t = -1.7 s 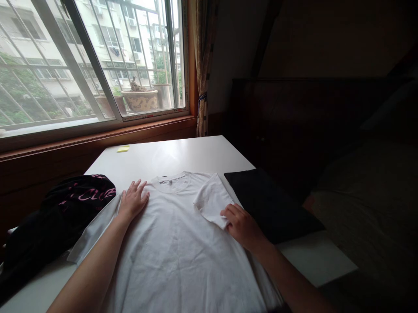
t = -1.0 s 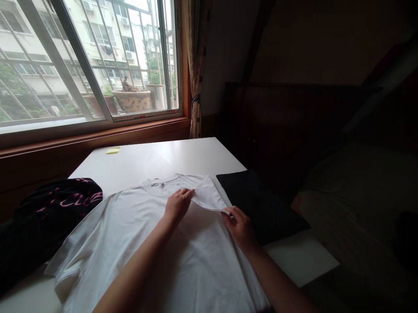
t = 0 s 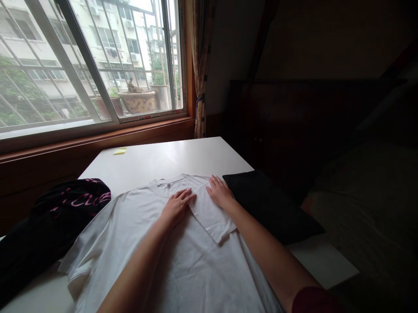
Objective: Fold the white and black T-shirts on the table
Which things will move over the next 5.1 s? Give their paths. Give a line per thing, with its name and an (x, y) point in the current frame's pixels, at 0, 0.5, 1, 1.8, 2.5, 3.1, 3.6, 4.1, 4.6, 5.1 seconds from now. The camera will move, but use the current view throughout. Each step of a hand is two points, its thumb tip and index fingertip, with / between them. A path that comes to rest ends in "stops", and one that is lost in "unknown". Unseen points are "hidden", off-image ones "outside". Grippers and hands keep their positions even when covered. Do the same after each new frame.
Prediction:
left hand: (187, 203)/(196, 195) (184, 201)/(192, 194) (185, 201)/(193, 193) (186, 201)/(194, 192) (186, 200)/(194, 192) (189, 202)/(194, 197) (187, 204)/(193, 196) (182, 208)/(185, 197) (163, 212)/(161, 200) (157, 217)/(156, 203)
right hand: (207, 187)/(210, 179) (208, 189)/(211, 178) (210, 188)/(212, 180) (217, 177)/(213, 176) (218, 174)/(217, 178) (206, 200)/(203, 189) (210, 235)/(205, 213) (209, 232)/(204, 211) (195, 203)/(197, 189) (202, 201)/(203, 188)

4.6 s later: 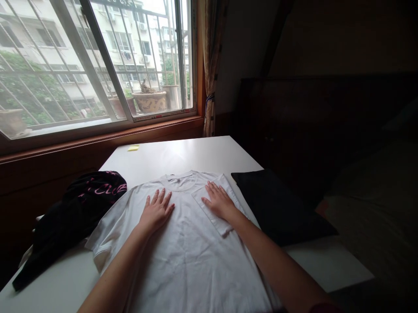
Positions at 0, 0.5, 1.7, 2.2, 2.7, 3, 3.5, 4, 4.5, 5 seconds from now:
left hand: (173, 205)/(171, 193) (167, 209)/(166, 197) (104, 246)/(99, 250) (98, 236)/(101, 238) unknown
right hand: (203, 198)/(206, 186) (209, 197)/(211, 185) (212, 197)/(213, 185) unknown

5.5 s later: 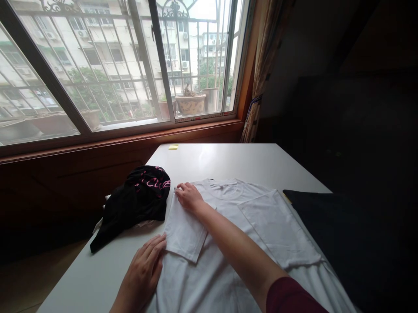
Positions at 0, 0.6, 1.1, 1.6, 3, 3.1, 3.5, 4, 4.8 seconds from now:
white T-shirt: (229, 254) (229, 253) (228, 250) (229, 256) (232, 260) (233, 261) (234, 262) (231, 260) (228, 252)
left hand: (159, 259)/(169, 244) (158, 270)/(169, 247) (157, 270)/(168, 250) (159, 267)/(166, 249) (190, 228)/(189, 211) (188, 227)/(187, 210) (206, 236)/(204, 217) (201, 222)/(198, 206) (197, 208)/(193, 195)
right hand: (177, 195)/(174, 193) (176, 190)/(176, 185) (176, 187)/(180, 185) (211, 194)/(205, 186) (255, 212)/(257, 198) (255, 212)/(257, 198) (255, 212)/(256, 199) (259, 215)/(263, 202) (258, 207)/(262, 195)

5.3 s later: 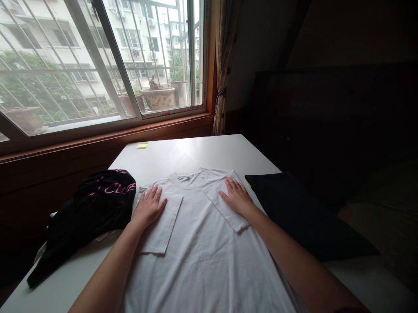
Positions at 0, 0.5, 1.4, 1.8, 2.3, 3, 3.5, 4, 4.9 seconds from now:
white T-shirt: (197, 241) (197, 240) (195, 235) (194, 230) (193, 227) (192, 222) (193, 222) (195, 227) (195, 233)
right hand: (221, 191)/(225, 180) (222, 193)/(225, 182) (218, 187)/(222, 177) (216, 184)/(220, 174) (215, 181)/(219, 172) (213, 179)/(217, 170) (213, 178)/(217, 169) (220, 190)/(219, 182) (228, 218)/(228, 203)

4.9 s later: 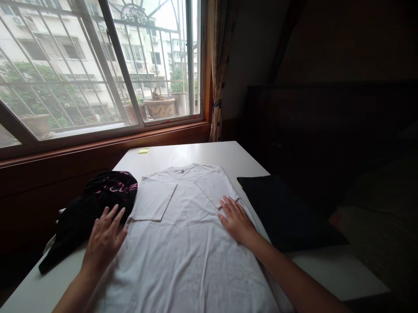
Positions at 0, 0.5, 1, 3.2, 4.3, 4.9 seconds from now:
white T-shirt: (190, 230) (190, 230) (190, 230) (199, 235) (207, 237) (217, 240)
left hand: (128, 227)/(127, 209) (115, 213)/(114, 201) (113, 221)/(112, 206) (133, 270)/(135, 249) unknown
right hand: (220, 215)/(221, 202) (221, 215)/(220, 201) (221, 215)/(220, 202) (255, 219)/(252, 207) (294, 226)/(286, 223) (286, 184)/(282, 180)

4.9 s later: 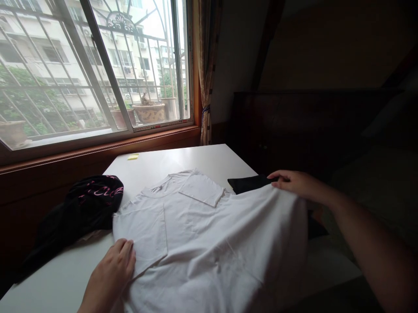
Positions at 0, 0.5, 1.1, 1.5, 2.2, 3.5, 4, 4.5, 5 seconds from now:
white T-shirt: (210, 243) (212, 244) (210, 242) (210, 242) (210, 236) (206, 230) stops
left hand: (130, 260)/(139, 256) (137, 268)/(141, 260) (168, 210)/(171, 200) (168, 215)/(169, 201) unknown
right hand: (271, 183)/(268, 179) (256, 174)/(255, 172) (273, 193)/(272, 194) (285, 185)/(287, 188) (257, 153)/(260, 155) (254, 168)/(255, 169) (254, 181)/(256, 180) (252, 176)/(251, 173) unknown

